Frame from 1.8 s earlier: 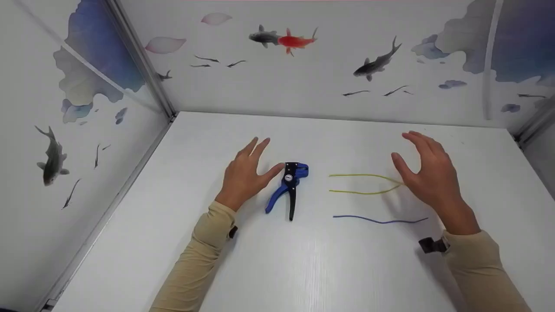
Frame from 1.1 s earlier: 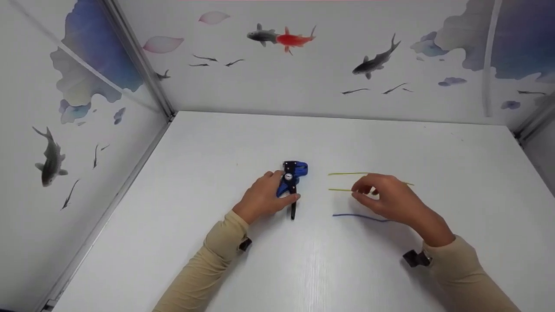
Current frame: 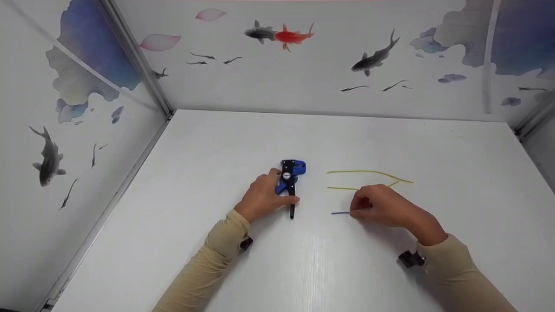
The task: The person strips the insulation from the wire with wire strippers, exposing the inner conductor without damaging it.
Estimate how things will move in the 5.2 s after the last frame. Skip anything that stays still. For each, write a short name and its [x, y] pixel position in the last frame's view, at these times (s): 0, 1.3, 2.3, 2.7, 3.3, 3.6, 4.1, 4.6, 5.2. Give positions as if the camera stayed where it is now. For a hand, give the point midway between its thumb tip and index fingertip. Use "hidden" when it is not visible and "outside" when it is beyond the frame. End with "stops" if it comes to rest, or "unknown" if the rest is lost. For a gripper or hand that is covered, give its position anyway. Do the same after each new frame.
blue and black wire stripper: [287, 180] [291, 180] [287, 162] [282, 156] [281, 162] [281, 162] [292, 168] [298, 175] [301, 178]
blue wire: [349, 212] [347, 211] [347, 195] [346, 188] [349, 179] [351, 179] [353, 171] [354, 169] [354, 166]
left hand: [292, 186] [292, 187] [296, 168] [282, 151] [286, 162] [287, 162] [298, 170] [305, 177] [307, 182]
right hand: [356, 214] [356, 213] [355, 199] [352, 191] [356, 184] [359, 183] [360, 177] [361, 173] [362, 170]

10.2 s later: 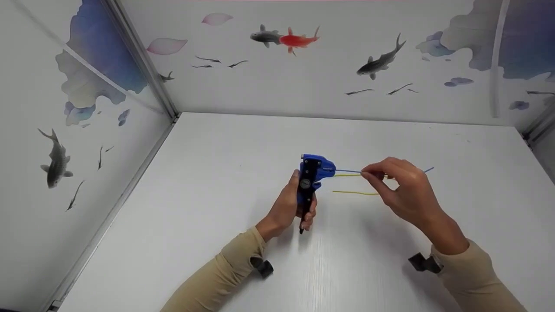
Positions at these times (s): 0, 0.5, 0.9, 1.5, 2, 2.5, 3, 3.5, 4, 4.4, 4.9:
blue wire: [360, 172] [360, 172] [360, 172] [360, 173] [359, 173] [358, 174] [358, 173] [363, 170] [363, 169] [361, 172] [356, 182]

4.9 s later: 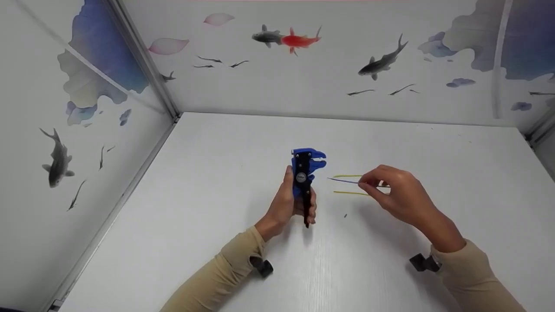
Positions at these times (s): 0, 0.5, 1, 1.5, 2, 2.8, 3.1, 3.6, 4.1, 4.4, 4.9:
blue wire: [357, 183] [354, 194] [353, 203] [352, 205] [353, 206] [373, 209] stops
yellow wire: [364, 194] [364, 194] [364, 194] [364, 194] [364, 194] [359, 194] [360, 195] [362, 188] [361, 177] [359, 172] [357, 168]
right hand: [364, 188] [361, 199] [360, 207] [360, 209] [360, 207] [365, 196] [367, 197] [370, 191] [368, 179] [366, 177] [364, 173]

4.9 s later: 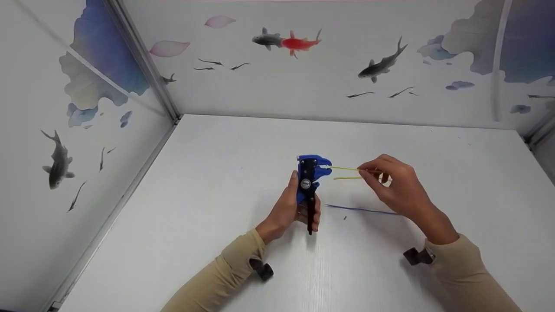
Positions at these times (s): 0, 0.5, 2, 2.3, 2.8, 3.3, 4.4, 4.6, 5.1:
right hand: [364, 175] [359, 178] [357, 179] stops

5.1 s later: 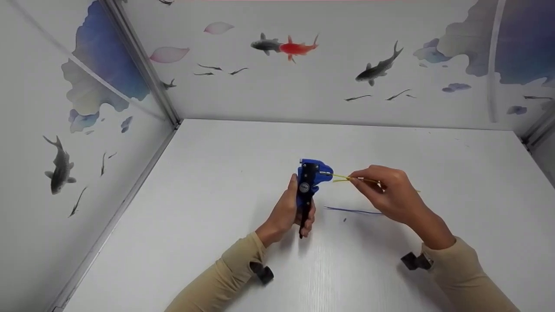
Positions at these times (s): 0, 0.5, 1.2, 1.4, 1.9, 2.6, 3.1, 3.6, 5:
yellow wire: [349, 178] [348, 178] [348, 177] [349, 176] [351, 175] [356, 171] [353, 177] [352, 186] [353, 202]
left hand: [308, 197] [305, 197] [304, 196] [304, 196] [302, 194] [299, 190] [303, 190] [305, 187] [314, 181]
right hand: [354, 184] [353, 184] [353, 184] [355, 183] [357, 181] [362, 177] [360, 182] [359, 190] [361, 204]

